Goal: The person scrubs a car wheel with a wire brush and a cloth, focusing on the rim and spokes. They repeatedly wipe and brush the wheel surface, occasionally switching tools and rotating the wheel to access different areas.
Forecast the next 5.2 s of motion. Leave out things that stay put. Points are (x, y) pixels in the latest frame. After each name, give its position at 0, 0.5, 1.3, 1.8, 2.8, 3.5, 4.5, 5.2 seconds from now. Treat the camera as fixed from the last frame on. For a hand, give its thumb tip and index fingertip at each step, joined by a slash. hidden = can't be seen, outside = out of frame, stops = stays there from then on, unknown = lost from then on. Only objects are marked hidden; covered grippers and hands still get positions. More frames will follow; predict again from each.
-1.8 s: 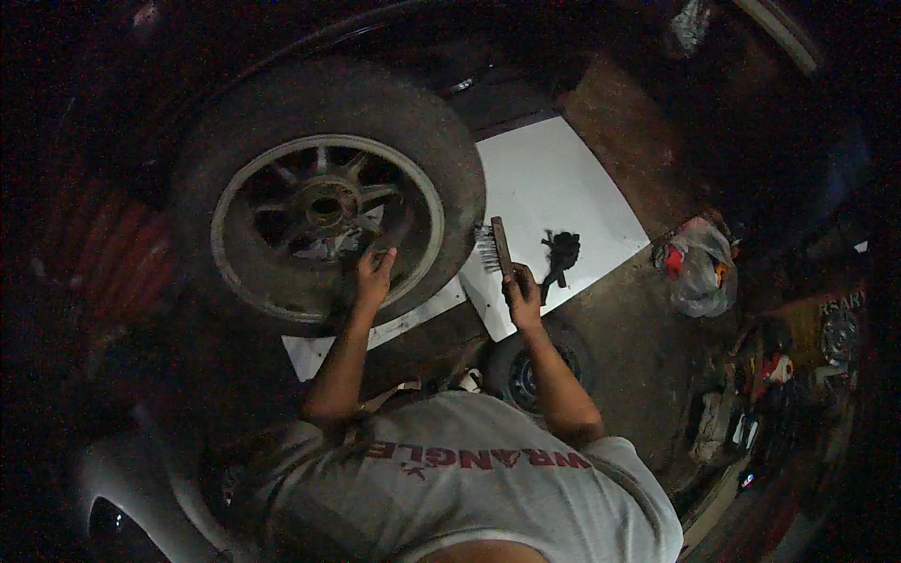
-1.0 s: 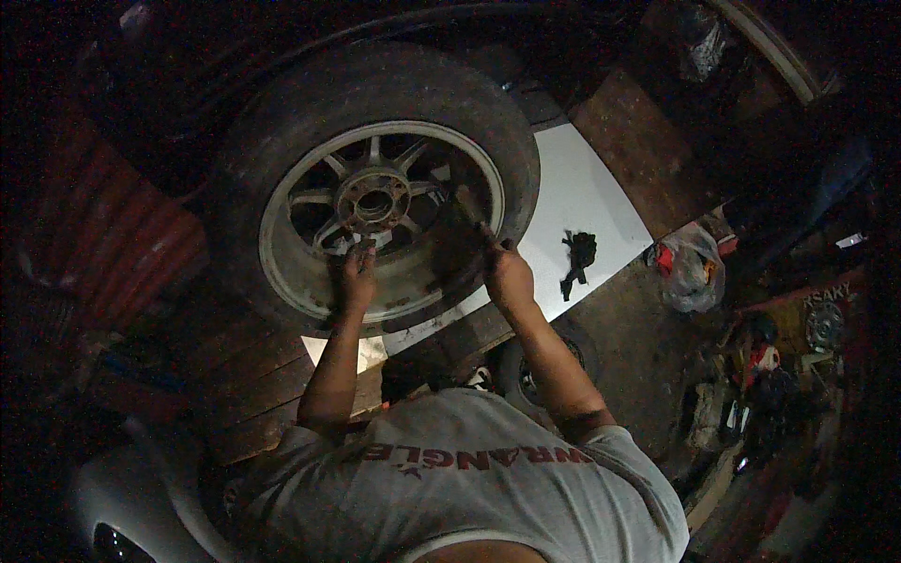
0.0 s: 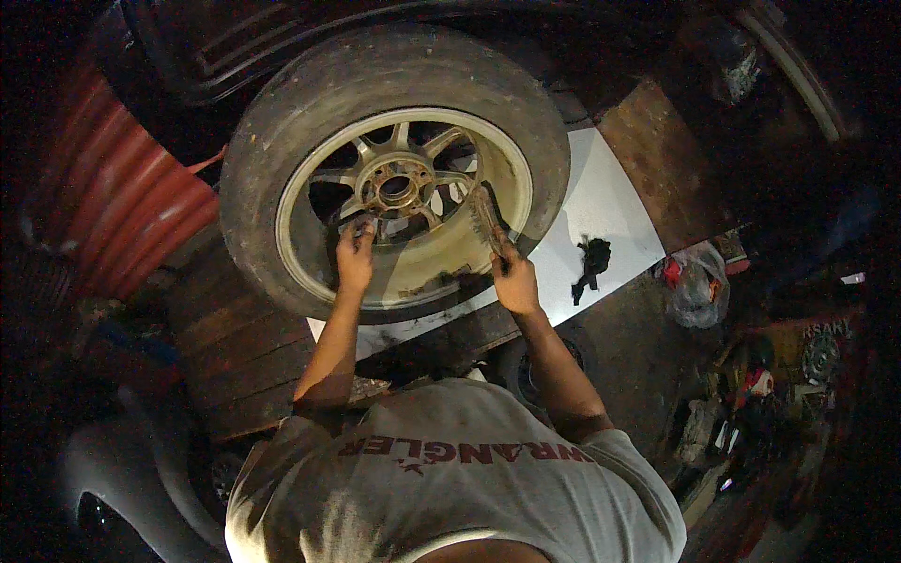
wooden-handled wire brush: (489, 225) (450, 180) (429, 201) (445, 209) (423, 211) (422, 217) (430, 206) (430, 253)
left hand: (369, 227)/(368, 218) (358, 207)/(351, 190) (339, 210)/(336, 198) (341, 215)/(339, 203) (347, 230)/(349, 218) (358, 239)/(350, 222) (351, 258)/(339, 245) (351, 267)/(343, 254)
right hand: (493, 257)/(495, 232) (454, 213)/(458, 184) (449, 236)/(442, 208) (458, 244)/(449, 214) (446, 248)/(435, 219) (443, 245)/(433, 222) (450, 234)/(437, 211) (452, 266)/(437, 247)

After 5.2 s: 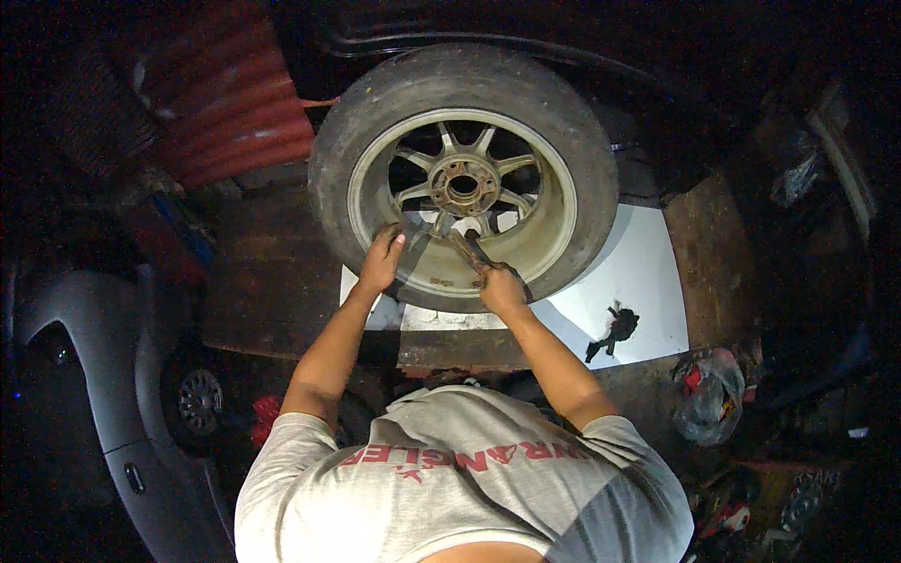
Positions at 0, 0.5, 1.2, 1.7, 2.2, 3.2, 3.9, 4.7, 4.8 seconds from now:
wooden-handled wire brush: (472, 256) (476, 220) (470, 223) (478, 225) (485, 255) (587, 338) (585, 330) stops
left hand: (400, 239)/(398, 228) (386, 242)/(386, 229) (381, 239)/(387, 228) (379, 240)/(385, 229) (390, 246)/(395, 237) (542, 336)/(544, 328) (550, 305)/(548, 298) (551, 307)/(550, 300) (552, 314)/(553, 308)
right hand: (486, 277)/(480, 255) (480, 250)/(480, 225) (474, 252)/(477, 230) (478, 253)/(481, 235) (489, 283)/(495, 264) (576, 356)/(582, 351) (600, 341)/(630, 316) (622, 339)/(629, 333) (625, 344)/(633, 338)

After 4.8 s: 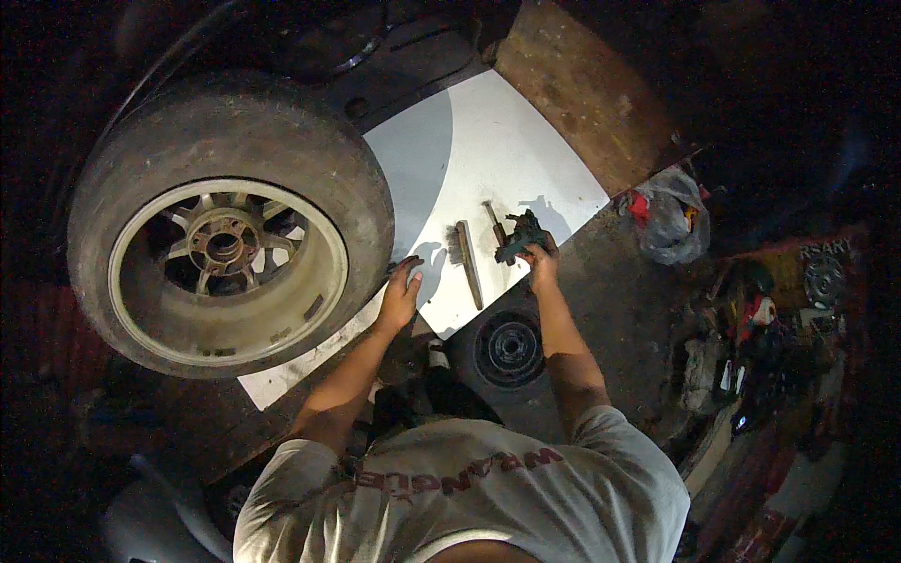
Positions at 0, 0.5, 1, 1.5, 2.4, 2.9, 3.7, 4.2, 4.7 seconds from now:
dark green rag: (522, 236) (465, 255) (309, 293) (303, 298) (324, 177) (267, 173) (192, 209) (184, 235) (185, 275)
left hand: (417, 273)/(418, 262) (323, 322)/(329, 307) (231, 342)/(231, 327) (221, 346)/(223, 332) (173, 334)/(176, 319) (167, 330)/(140, 325) (166, 322)/(119, 325) (179, 341)/(139, 337) (186, 359)/(162, 344)
right hand: (526, 244)/(532, 230) (476, 272)/(488, 239) (306, 287)/(311, 255) (301, 310)/(295, 279) (338, 177)/(323, 163) (275, 167)/(264, 150) (191, 201)/(210, 175) (174, 222)/(193, 194) (177, 277)/(179, 249)

